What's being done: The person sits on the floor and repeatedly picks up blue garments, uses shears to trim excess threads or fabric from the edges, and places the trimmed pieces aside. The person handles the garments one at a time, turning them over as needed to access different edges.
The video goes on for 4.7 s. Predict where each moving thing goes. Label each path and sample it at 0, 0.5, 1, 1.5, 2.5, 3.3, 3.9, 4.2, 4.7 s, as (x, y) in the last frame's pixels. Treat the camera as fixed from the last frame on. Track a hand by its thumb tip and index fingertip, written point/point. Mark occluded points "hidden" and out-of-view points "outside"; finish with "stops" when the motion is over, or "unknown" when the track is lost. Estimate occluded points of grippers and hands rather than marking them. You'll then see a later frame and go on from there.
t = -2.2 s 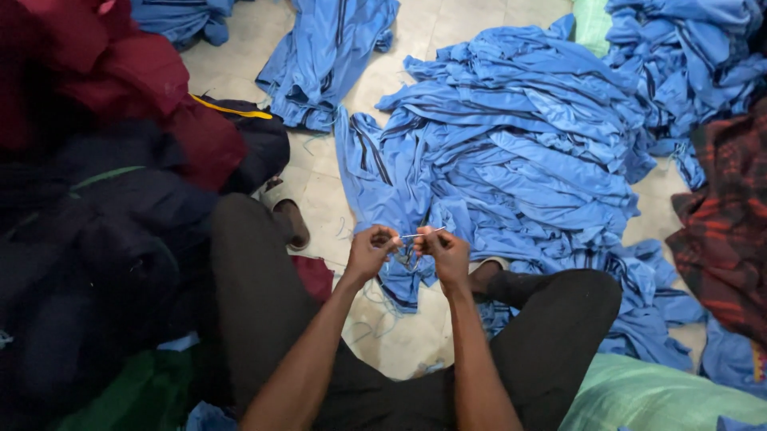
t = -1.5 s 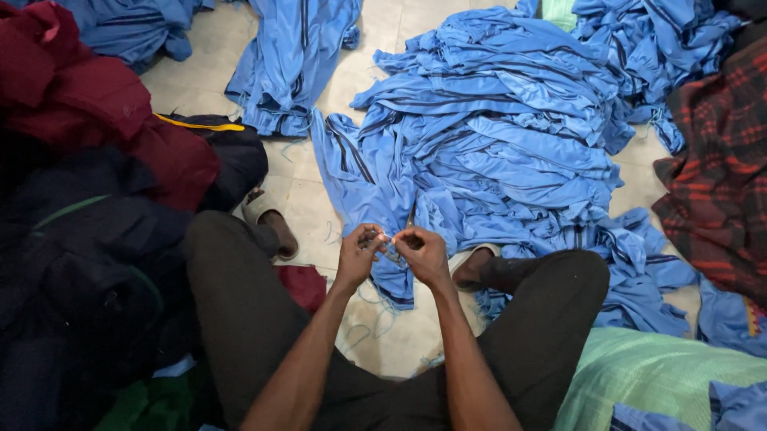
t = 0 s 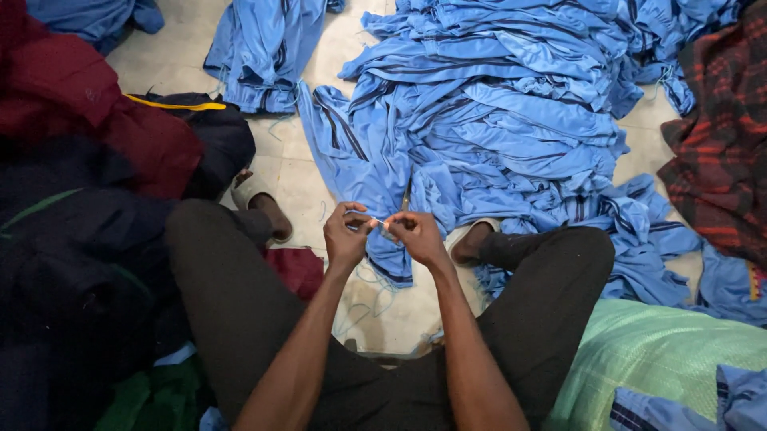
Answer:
blue track pants with dark stripes: (360, 174) (360, 174) (360, 174) (360, 174) (360, 174) (362, 201) (362, 206) (354, 211) (355, 195)
metal threading needle: (381, 224) (383, 219) (378, 215) (363, 204) (404, 232) (434, 217) (409, 236) (401, 245) (385, 216)
light blue drawstring: (366, 299) (368, 300) (367, 298) (370, 289) (391, 256) (416, 247) (408, 286) (402, 285) (358, 315)
metal shears: (404, 206) (404, 206) (404, 206) (404, 206) (407, 196) (445, 185) stops
left hand: (376, 223)/(366, 211) (380, 218)/(375, 211) (375, 217)/(373, 214) (360, 202)/(358, 203) (376, 267)/(375, 267) (334, 239)/(337, 243) (324, 190)/(338, 187) (314, 184)/(321, 179) (371, 219)/(373, 208)
right hand: (384, 225)/(384, 223) (384, 221)/(386, 216) (387, 217)/(384, 216) (414, 233)/(410, 235) (397, 233)/(405, 240) (428, 222)/(429, 220) (402, 248)/(396, 236) (396, 248)/(393, 245) (388, 224)/(395, 221)

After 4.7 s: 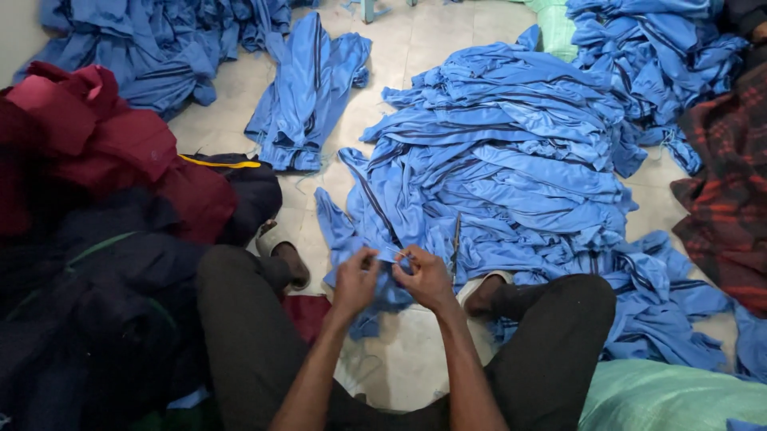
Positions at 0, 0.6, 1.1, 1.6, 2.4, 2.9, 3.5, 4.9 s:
blue track pants with dark stripes: (366, 239) (387, 268) (388, 292) (397, 288) (395, 286) (432, 300) (403, 295) (414, 309)
metal threading needle: (393, 260) (435, 250) (412, 264) (418, 258) (420, 243) hidden hidden hidden
light blue drawstring: (363, 357) (359, 361) (360, 358) (426, 304) (418, 291) (364, 364) (395, 279) (426, 319)
left hand: (379, 262)/(382, 251) (367, 274)/(375, 250) (386, 264)/(389, 234) (392, 273)/(409, 244) (384, 249)/(408, 222) (412, 277)/(411, 279) (384, 246)/(396, 236) (407, 278)/(406, 279)
right hand: (395, 267)/(402, 264) (426, 250)/(425, 248) (418, 268)/(416, 266) (419, 262)/(418, 260) (420, 262)/(414, 253) (436, 249)/(443, 238) (423, 254)/(431, 253) (410, 263)/(425, 263)

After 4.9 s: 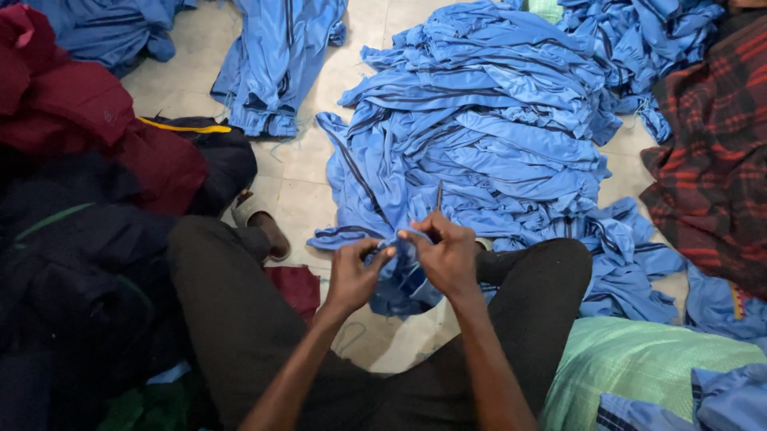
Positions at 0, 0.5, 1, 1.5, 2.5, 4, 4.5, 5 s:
blue track pants with dark stripes: (401, 278) (382, 253) (395, 249) (398, 264) (404, 232) (413, 257) (412, 283) (401, 288)
light blue drawstring: (413, 287) (388, 273) (402, 265) hidden hidden hidden hidden hidden
left hand: (394, 247)/(392, 248) (361, 214)/(374, 207) (391, 231)/(382, 223) (395, 246)/(390, 255) (391, 246)/(390, 239) (393, 232)/(398, 226) (400, 260)/(398, 264) (387, 257)/(392, 257)
right hand: (397, 232)/(412, 231) (405, 234)/(415, 230) (413, 204)/(422, 198) (418, 210)/(428, 214) (442, 198)/(461, 197) (440, 219)/(450, 208) (422, 237)/(440, 234) (411, 246)/(425, 252)

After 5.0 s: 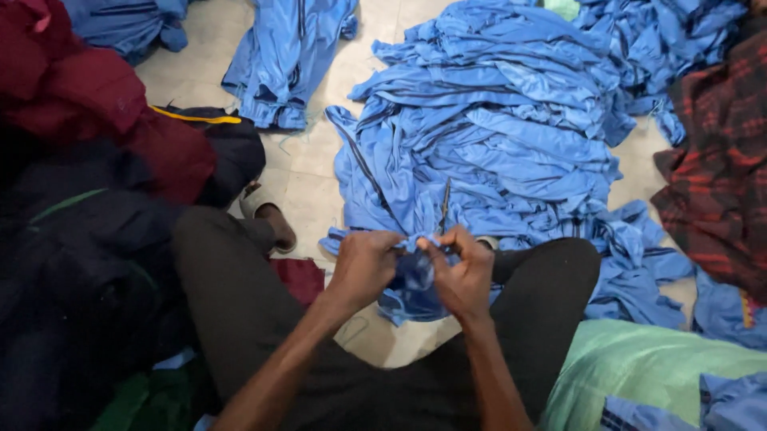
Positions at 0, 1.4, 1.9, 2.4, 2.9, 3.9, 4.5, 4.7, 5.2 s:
blue track pants with dark stripes: (411, 281) (408, 262) (411, 272) (420, 269) (391, 259) (416, 269) (421, 263) (421, 271) (407, 270)
left hand: (398, 250)/(403, 250) (408, 292)/(420, 274) (391, 268)/(394, 263) (408, 288)/(422, 268) (352, 212)/(358, 207) (412, 240)/(408, 237) (421, 282)/(426, 268) (401, 278)/(414, 261) (401, 257)/(408, 243)
right hand: (423, 240)/(437, 247) (434, 222)/(446, 258) (414, 235)/(429, 246) (475, 192)/(471, 215) (435, 262)/(444, 236) (417, 215)/(433, 218) (445, 222)/(456, 245) (440, 222)/(451, 238) (407, 243)/(416, 239)

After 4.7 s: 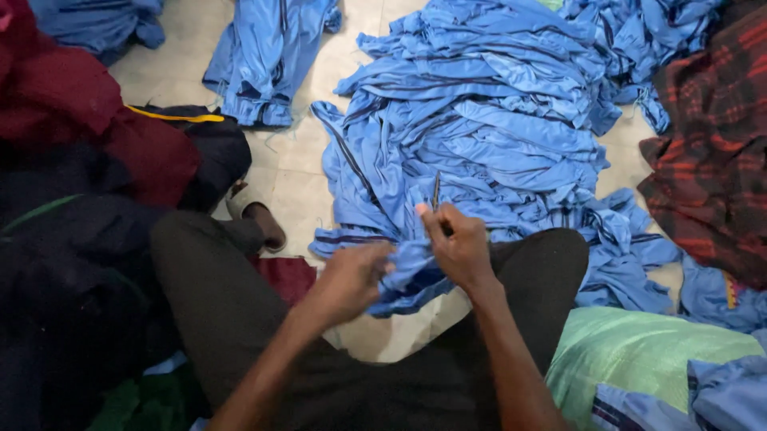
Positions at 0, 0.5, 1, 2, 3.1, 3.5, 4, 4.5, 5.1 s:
blue track pants with dark stripes: (407, 273) (394, 272) (406, 271) (375, 258) (418, 260) (411, 277) (384, 270) (400, 277) (405, 283)
left hand: (388, 281)/(401, 263) (388, 259)/(394, 245) (376, 281)/(393, 253) (337, 229)/(345, 215) (413, 255)/(408, 263) (411, 249)/(407, 249) (360, 241)/(368, 236) (395, 260)/(393, 258) (407, 258)/(400, 265)
right hand: (424, 223)/(436, 239) (392, 245)/(401, 241) (418, 208)/(431, 212) (423, 271)/(428, 251) (443, 209)/(464, 211) (411, 229)/(433, 232) (415, 247)/(425, 244) (413, 239)/(426, 239) (409, 236)/(413, 237)

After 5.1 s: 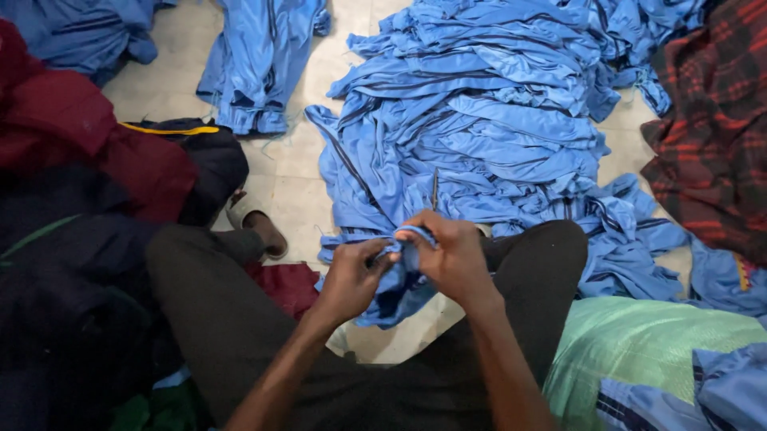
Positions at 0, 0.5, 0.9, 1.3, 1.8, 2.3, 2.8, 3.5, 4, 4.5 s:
blue track pants with dark stripes: (398, 281) (393, 267) (406, 274) (402, 264) (402, 256) (381, 285) (386, 263) (366, 268) (373, 254) (404, 267)
left hand: (399, 255)/(393, 263) (383, 248)/(396, 227) (394, 271)/(402, 258) (381, 262)/(397, 254) (389, 265)/(385, 263) (367, 259)/(376, 248) (366, 253)/(375, 237) (345, 225)/(353, 214) (389, 204)/(402, 182) (392, 241)/(389, 252)
right hand: (398, 234)/(403, 234) (399, 231)/(411, 233) (420, 199)/(428, 233) (417, 212)/(430, 230) (424, 209)/(433, 213) (381, 257)/(397, 271) (403, 250)/(414, 229) (401, 269)/(396, 243) (386, 238)/(433, 199) (417, 211)/(433, 215)

